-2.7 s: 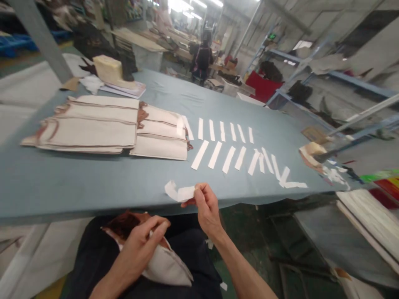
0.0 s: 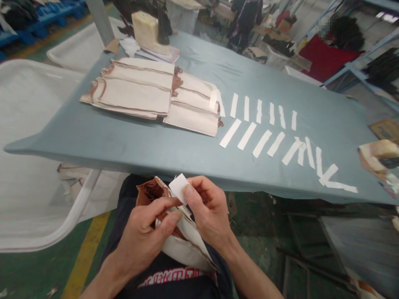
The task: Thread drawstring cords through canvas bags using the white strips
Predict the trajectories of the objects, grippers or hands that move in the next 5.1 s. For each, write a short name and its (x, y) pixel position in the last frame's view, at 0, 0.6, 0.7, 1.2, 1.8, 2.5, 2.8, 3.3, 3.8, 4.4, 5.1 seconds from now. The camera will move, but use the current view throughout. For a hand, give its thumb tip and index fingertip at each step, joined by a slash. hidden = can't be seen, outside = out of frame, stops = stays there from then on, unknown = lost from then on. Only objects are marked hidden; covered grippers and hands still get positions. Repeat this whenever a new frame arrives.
cream canvas bag with brown lining: (181, 239) (184, 237) (183, 238) (173, 237) (163, 236) (163, 237) (169, 230) (166, 219) (168, 216) (167, 215) (167, 211)
white fabric strip: (180, 188) (174, 191) (174, 194) (175, 201) (171, 204) (171, 206) (188, 200) (175, 213) (173, 203) (173, 196) (170, 195)
left hand: (181, 209)/(184, 214) (180, 199)/(180, 206) (182, 202)/(179, 210) unknown
right hand: (180, 188)/(177, 193) (184, 197)/(173, 200) (183, 200)/(173, 202) (182, 201)/(177, 191) (173, 199)/(175, 206) (174, 203)/(177, 209) (187, 197)/(193, 207) (174, 211)/(182, 223) (174, 196)/(181, 209) (175, 190)/(179, 201) (173, 191)/(174, 201)

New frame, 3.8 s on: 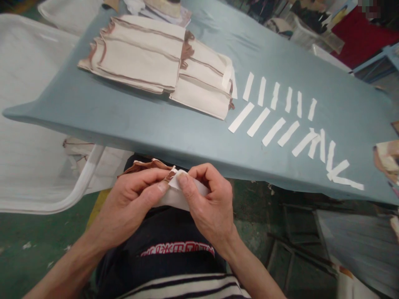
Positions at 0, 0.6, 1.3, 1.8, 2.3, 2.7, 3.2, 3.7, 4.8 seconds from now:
cream canvas bag with brown lining: (171, 193) (171, 192) (170, 188) (170, 187) (175, 194) (177, 203) (180, 200) (158, 186) (183, 207)
white fabric strip: (177, 180) (177, 174) (174, 173) (173, 176) (176, 183) (178, 188) (187, 178) (175, 189) (177, 222)
right hand: (179, 173)/(185, 187) (180, 167)/(183, 179) (177, 168)/(178, 179) (174, 170)/(180, 178) (173, 170)/(184, 181) (173, 170)/(182, 183) (174, 180)/(186, 177) (179, 216)/(180, 230) (159, 192)/(192, 188)

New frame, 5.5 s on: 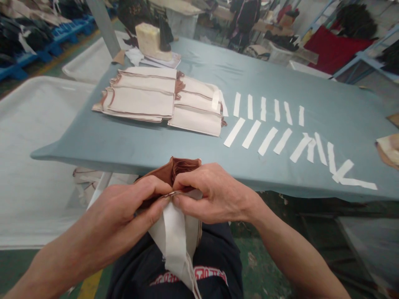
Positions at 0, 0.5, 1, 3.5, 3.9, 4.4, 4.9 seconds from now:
cream canvas bag with brown lining: (181, 223) (182, 226) (193, 230) (182, 238) (180, 241) (181, 232) (176, 236)
white fabric strip: (175, 233) (171, 234) (184, 238) hidden (138, 234) hidden hidden
left hand: (166, 198)/(173, 201) (160, 205)/(176, 200) unknown
right hand: (175, 197)/(186, 204) (173, 202)/(184, 204) (186, 199)/(193, 205) (194, 210)/(206, 205) (180, 203)/(196, 198) (175, 218)/(194, 196) (173, 208)/(193, 203)

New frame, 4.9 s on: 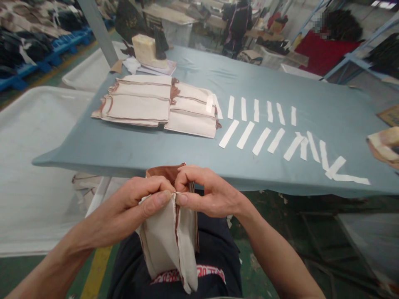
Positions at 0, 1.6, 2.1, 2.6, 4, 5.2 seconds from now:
cream canvas bag with brown lining: (170, 230) (176, 223) (170, 229) (161, 235) (169, 238) (175, 230)
right hand: (167, 204)/(186, 200) (172, 192)/(180, 192) (165, 195)/(178, 197) (175, 198)/(179, 208) (179, 201)/(181, 195) (179, 201)/(184, 201)

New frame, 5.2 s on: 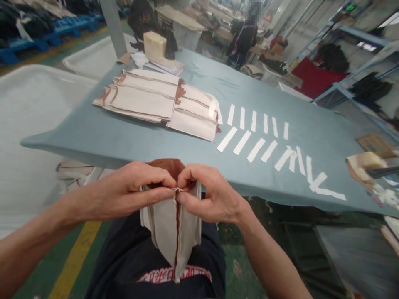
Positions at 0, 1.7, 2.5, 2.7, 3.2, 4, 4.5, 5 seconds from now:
cream canvas bag with brown lining: (173, 223) (186, 230) (178, 232) (167, 234) (166, 237) (172, 231) (188, 230) (183, 229)
right hand: (179, 195)/(184, 195) (185, 197)/(198, 198) (189, 205)/(192, 210) (181, 201)/(184, 206) (171, 200)/(181, 205) (199, 183)/(209, 194) (182, 198)/(195, 198) (180, 193)/(190, 192)

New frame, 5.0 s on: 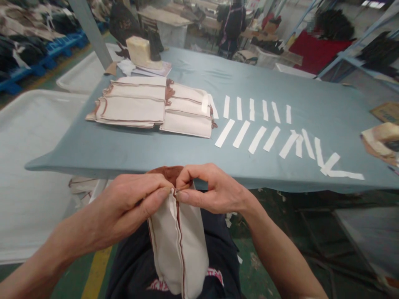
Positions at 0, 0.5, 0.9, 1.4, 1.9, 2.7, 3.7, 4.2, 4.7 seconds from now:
cream canvas bag with brown lining: (178, 237) (177, 236) (179, 240) (177, 241) (169, 240) (172, 246) (172, 234) (174, 229) (173, 227)
left hand: (167, 189)/(161, 208) (169, 185)/(160, 211) (176, 195)/(158, 214) (158, 198)/(164, 214) (152, 201)/(155, 214) (159, 206)/(155, 223) (148, 193)/(151, 204) (137, 203)/(163, 199) (153, 199)/(168, 195)
right hand: (171, 201)/(183, 198) (170, 199)/(184, 196) (175, 197)/(182, 200) (174, 203)/(177, 202) (176, 198)/(175, 206) (174, 200)/(176, 208) (167, 202)/(174, 200) (168, 205)/(173, 203) (173, 198)/(175, 200)

